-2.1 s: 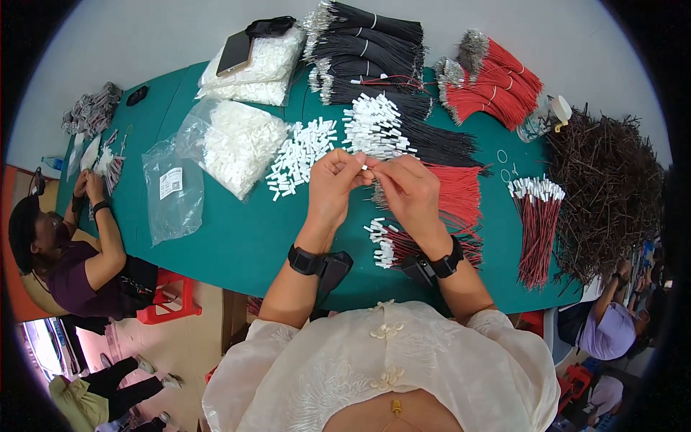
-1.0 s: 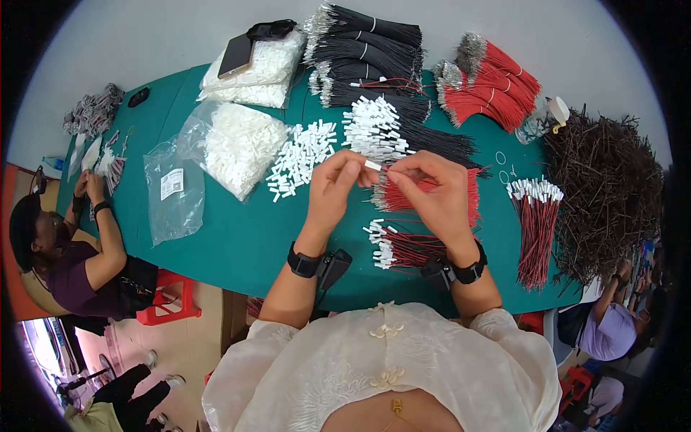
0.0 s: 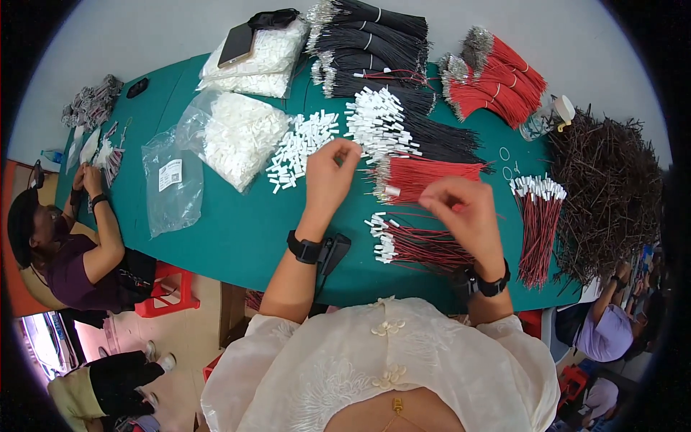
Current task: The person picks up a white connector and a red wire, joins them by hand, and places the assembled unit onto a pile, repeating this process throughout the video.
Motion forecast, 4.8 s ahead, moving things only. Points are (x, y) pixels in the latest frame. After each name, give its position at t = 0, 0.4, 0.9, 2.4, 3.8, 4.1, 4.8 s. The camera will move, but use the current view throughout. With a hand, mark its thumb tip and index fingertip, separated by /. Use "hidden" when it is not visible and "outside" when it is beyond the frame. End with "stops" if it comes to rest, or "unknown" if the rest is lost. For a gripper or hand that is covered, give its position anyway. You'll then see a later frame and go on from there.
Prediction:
left hand: (358, 151)/(356, 151) (374, 160)/(371, 151) (373, 153)/(369, 151) (353, 149)/(359, 143) unknown
right hand: (425, 199)/(430, 192) (420, 182)/(422, 174) (413, 168)/(415, 163) (400, 166)/(397, 159) (406, 163)/(407, 156) (406, 164)/(408, 159) (401, 166)/(402, 162)

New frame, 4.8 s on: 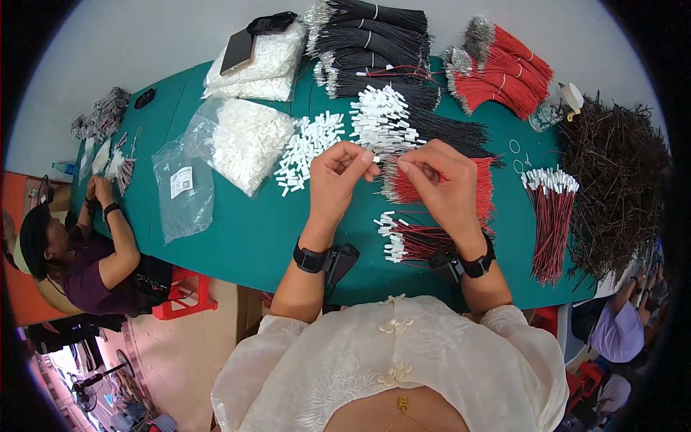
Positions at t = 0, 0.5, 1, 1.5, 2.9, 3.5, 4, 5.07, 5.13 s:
left hand: (368, 155)/(371, 157) (371, 154)/(376, 156) (374, 156)/(377, 161) (374, 153)/(377, 160) (364, 158)/(360, 149) (365, 152)/(362, 148) (362, 148)/(365, 144) stops
right hand: (405, 164)/(406, 160) (402, 166)/(404, 162) (402, 165)/(403, 161) (402, 165)/(403, 161) (425, 195)/(426, 185) (416, 164)/(418, 158) (402, 164)/(403, 157) (409, 154)/(411, 148) (408, 154)/(410, 149)

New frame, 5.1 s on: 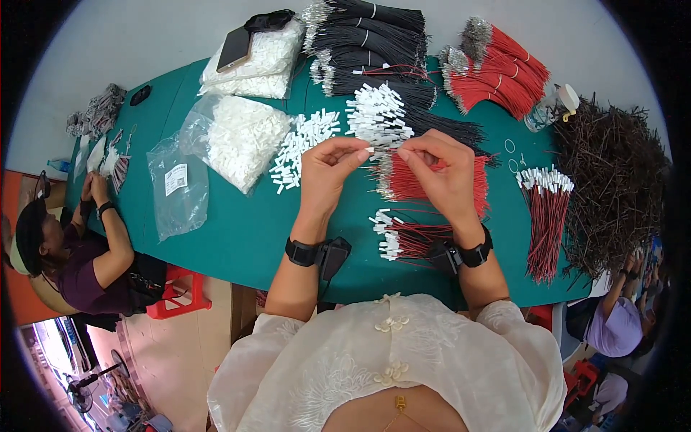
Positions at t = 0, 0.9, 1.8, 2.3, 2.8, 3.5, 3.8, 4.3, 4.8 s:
white connector with black wire: (369, 150) (371, 151) (378, 157) (380, 160) (382, 159) (387, 161) (384, 158) (386, 154) (391, 216)
red wire: (425, 157) (422, 160) (422, 162) (421, 166) (421, 166) (421, 167) (420, 165) (432, 161) (429, 219)
left hand: (365, 154)/(364, 143) (366, 156)/(364, 144) (375, 163)/(373, 154) (376, 165)/(375, 156) (376, 163)/(376, 156) (378, 166)/(378, 158) (376, 163)/(377, 153) (367, 153)/(368, 144) (352, 162)/(348, 155)

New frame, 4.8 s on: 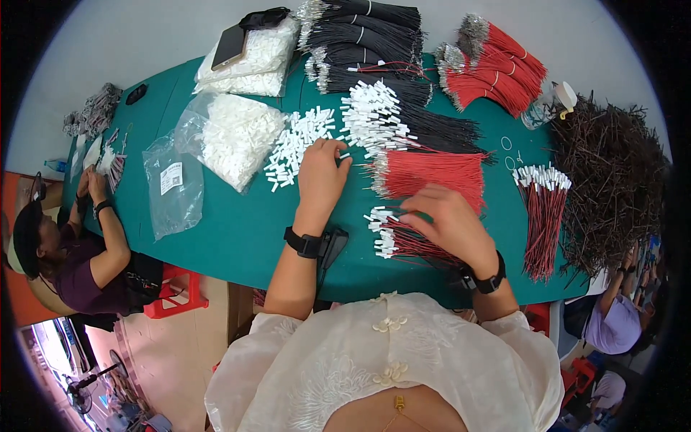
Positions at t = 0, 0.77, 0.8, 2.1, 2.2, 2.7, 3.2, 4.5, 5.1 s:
white connector with black wire: (344, 156) (355, 140) (356, 140) (358, 152) (359, 151) (360, 152) (362, 153) (372, 156) (367, 153)
left hand: (347, 160)/(344, 152) (346, 140)/(358, 139) (346, 140)/(358, 139) (353, 139)/(354, 150) (352, 139)/(353, 151) (353, 140)/(353, 155) (354, 141)/(354, 155) (367, 149)/(370, 154) (358, 142)/(365, 152)
right hand: (411, 212)/(411, 203) (405, 159)/(406, 157) (405, 161)/(405, 158) (395, 156)/(394, 149) (394, 158)/(393, 151) (387, 160)/(390, 156) stops

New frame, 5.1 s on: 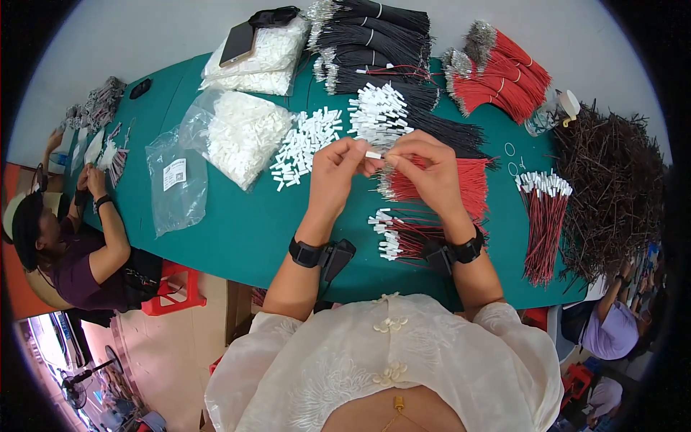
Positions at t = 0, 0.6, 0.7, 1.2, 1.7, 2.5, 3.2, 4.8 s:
white connector with black wire: (374, 154) (416, 161) (412, 161) (397, 188) hidden hidden hidden hidden
red wire: (417, 163) (453, 187) (450, 185) (437, 202) hidden hidden hidden hidden
white connector with black wire: hidden hidden hidden hidden hidden (378, 152) (363, 141) (369, 152)
left hand: (365, 144)/(371, 154) (371, 151)/(371, 152) (370, 152)/(370, 152) (366, 155)/(363, 150) (368, 162)/(365, 152) (371, 152)/(374, 144) (354, 145)/(357, 133) (361, 146)/(363, 146)
right hand: (393, 160)/(392, 155) (437, 169)/(432, 162) (430, 169)/(426, 162) (420, 188)/(419, 184) (420, 148)/(423, 141) (409, 157)/(410, 151) (413, 144)/(414, 133) (393, 141)/(393, 134)

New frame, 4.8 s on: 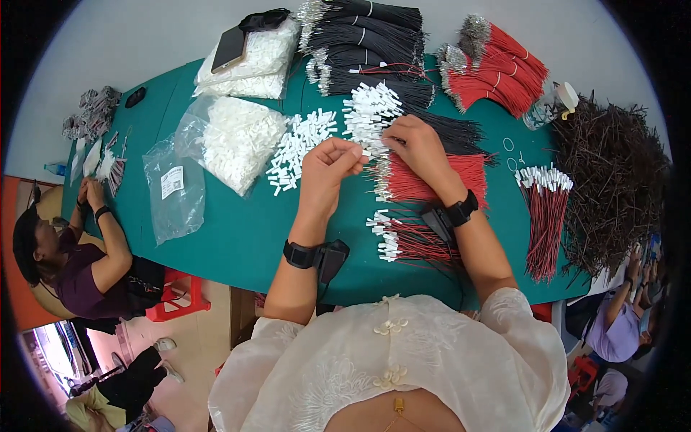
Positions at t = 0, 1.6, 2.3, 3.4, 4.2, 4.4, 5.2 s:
white connector with black wire: (365, 153) (365, 152) (366, 154) (376, 156) (374, 158) (377, 160) (380, 214)
red wire: hidden (422, 165) (420, 167) (418, 168) (414, 171) (416, 171) (419, 218)
left hand: (356, 148)/(359, 148) (356, 148)/(357, 148) (356, 149)/(359, 149) (368, 154)/(372, 153) (366, 152)/(370, 154) (369, 152)/(373, 154) (351, 143)/(355, 142)
right hand: (389, 141)/(389, 134) (403, 162)/(403, 155) (400, 163)/(401, 159) (397, 162)/(396, 157) (391, 167)/(390, 160) (393, 164)/(393, 159) (432, 207)/(432, 198)

